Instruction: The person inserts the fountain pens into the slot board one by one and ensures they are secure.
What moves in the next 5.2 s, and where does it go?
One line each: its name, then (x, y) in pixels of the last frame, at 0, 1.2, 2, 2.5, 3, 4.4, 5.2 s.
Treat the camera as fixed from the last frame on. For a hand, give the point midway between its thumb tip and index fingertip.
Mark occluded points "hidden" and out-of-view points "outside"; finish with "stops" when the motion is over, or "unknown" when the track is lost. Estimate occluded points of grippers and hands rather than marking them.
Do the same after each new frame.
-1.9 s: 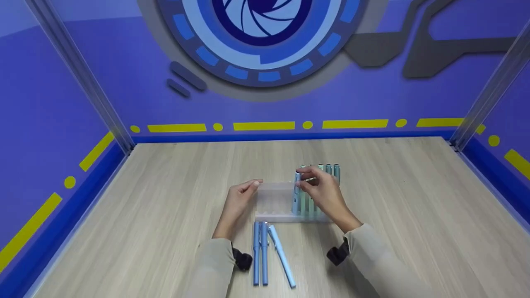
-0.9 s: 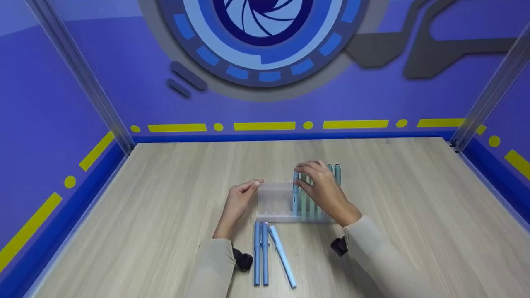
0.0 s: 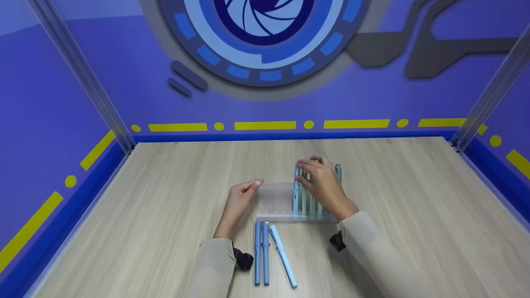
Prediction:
light blue fountain pen: (283, 256) (283, 256) (283, 256) (283, 256) (289, 258) (289, 234) (287, 197)
right hand: (298, 175) (296, 176) (278, 227) (274, 233) (275, 238) (284, 210) (293, 179)

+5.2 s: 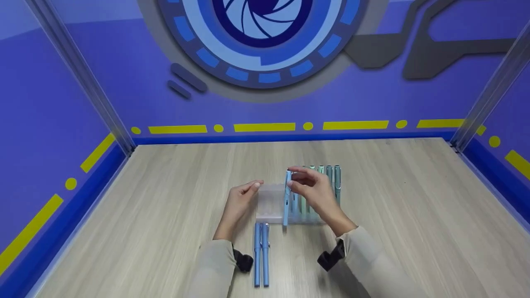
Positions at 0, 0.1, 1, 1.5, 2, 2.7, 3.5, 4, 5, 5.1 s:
right hand: (292, 180) (293, 178) (292, 181) (291, 181) (290, 178) (289, 175) (287, 175) (275, 206) (268, 235) (267, 235)

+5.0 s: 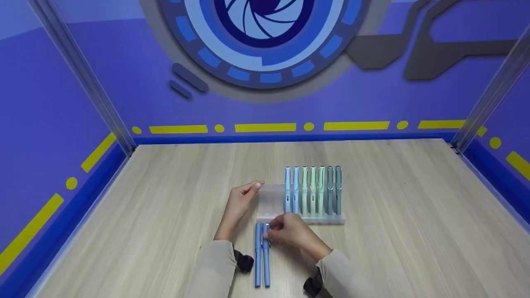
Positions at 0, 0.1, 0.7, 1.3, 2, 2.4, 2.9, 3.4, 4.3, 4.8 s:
dark blue fountain pen: (267, 255) (267, 255) (271, 257) (272, 262) (269, 264) (268, 264) (274, 258) (281, 245) (281, 201) (282, 193)
right hand: (269, 235) (268, 235) (270, 237) (270, 240) (269, 243) (270, 240) (271, 233) (274, 218) (284, 180) (286, 177)

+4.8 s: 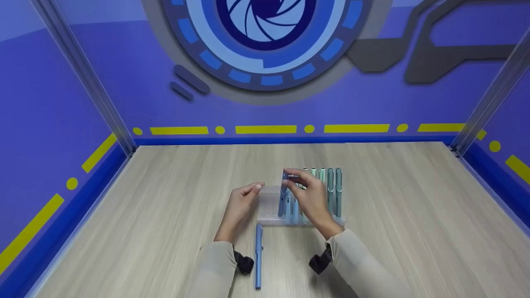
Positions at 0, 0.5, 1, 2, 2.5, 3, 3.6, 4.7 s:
right hand: (287, 179) (285, 181) (283, 183) (281, 178) (281, 176) (282, 175) (269, 206) (260, 240)

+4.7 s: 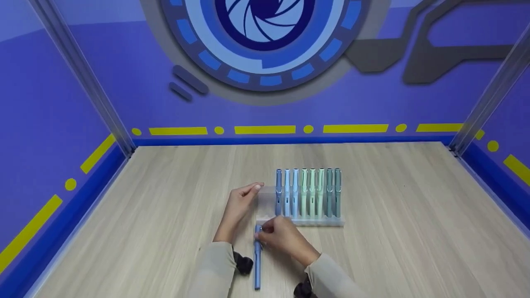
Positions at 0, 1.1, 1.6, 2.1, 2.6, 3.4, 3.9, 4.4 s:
dark blue fountain pen: (258, 257) (266, 261) (270, 260) (272, 255) (272, 245) (271, 232) (271, 215) (273, 195)
right hand: (259, 240) (257, 241) (257, 241) (260, 232) (265, 221) (272, 208) (275, 193) (279, 180)

